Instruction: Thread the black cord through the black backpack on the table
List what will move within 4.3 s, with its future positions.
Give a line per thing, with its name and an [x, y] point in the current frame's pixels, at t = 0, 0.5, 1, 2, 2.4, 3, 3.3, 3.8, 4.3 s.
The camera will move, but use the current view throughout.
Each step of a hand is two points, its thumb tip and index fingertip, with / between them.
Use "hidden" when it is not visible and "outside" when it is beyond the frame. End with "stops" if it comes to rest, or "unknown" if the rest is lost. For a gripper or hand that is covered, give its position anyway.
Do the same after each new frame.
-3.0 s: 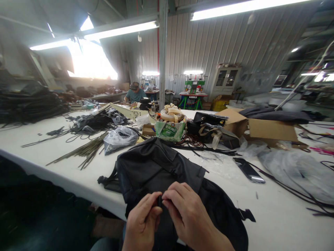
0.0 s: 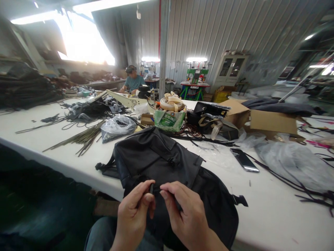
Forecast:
small black cord fastener: [152, 188] [152, 189] [152, 189] [152, 189] [153, 191] [153, 193] [153, 193] [153, 196] [152, 199]
black cord: [158, 190] [156, 193] [157, 194] [156, 194] [155, 193] [156, 195] [157, 197] [155, 199] [154, 201]
left hand: [150, 193]/[153, 183] [150, 193]/[154, 184] [151, 194]/[155, 184] [149, 193]/[155, 183] [151, 195]/[156, 184] [152, 198]/[157, 186] [151, 200]/[155, 186] [149, 202]/[155, 188] [151, 205]/[154, 192]
right hand: [166, 193]/[161, 193] [162, 196]/[156, 194] [164, 196]/[159, 200] [163, 196]/[157, 198] [164, 196]/[160, 204] [160, 195]/[157, 202] [161, 200]/[155, 204] [163, 197]/[153, 199] [162, 199]/[153, 203]

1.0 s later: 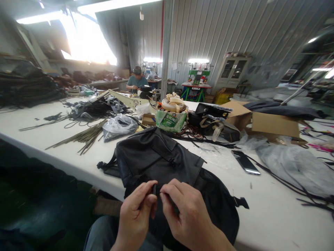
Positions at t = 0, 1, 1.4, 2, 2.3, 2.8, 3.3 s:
small black cord fastener: [154, 189] [154, 189] [155, 190] [155, 192] [155, 193] [155, 196] [154, 199]
black cord: [159, 193] [158, 193] [157, 193] [158, 195] [159, 197] [157, 198] [156, 201]
left hand: [153, 194]/[157, 184] [151, 192]/[157, 183] [153, 194]/[158, 184] [153, 198]/[159, 185] [152, 199]/[157, 186] [151, 201]/[157, 187] [152, 205]/[156, 191]
right hand: [166, 195]/[161, 199] [165, 196]/[159, 198] [166, 195]/[162, 204] [162, 195]/[159, 202] [163, 199]/[157, 204] [165, 197]/[155, 198] [163, 199]/[155, 202]

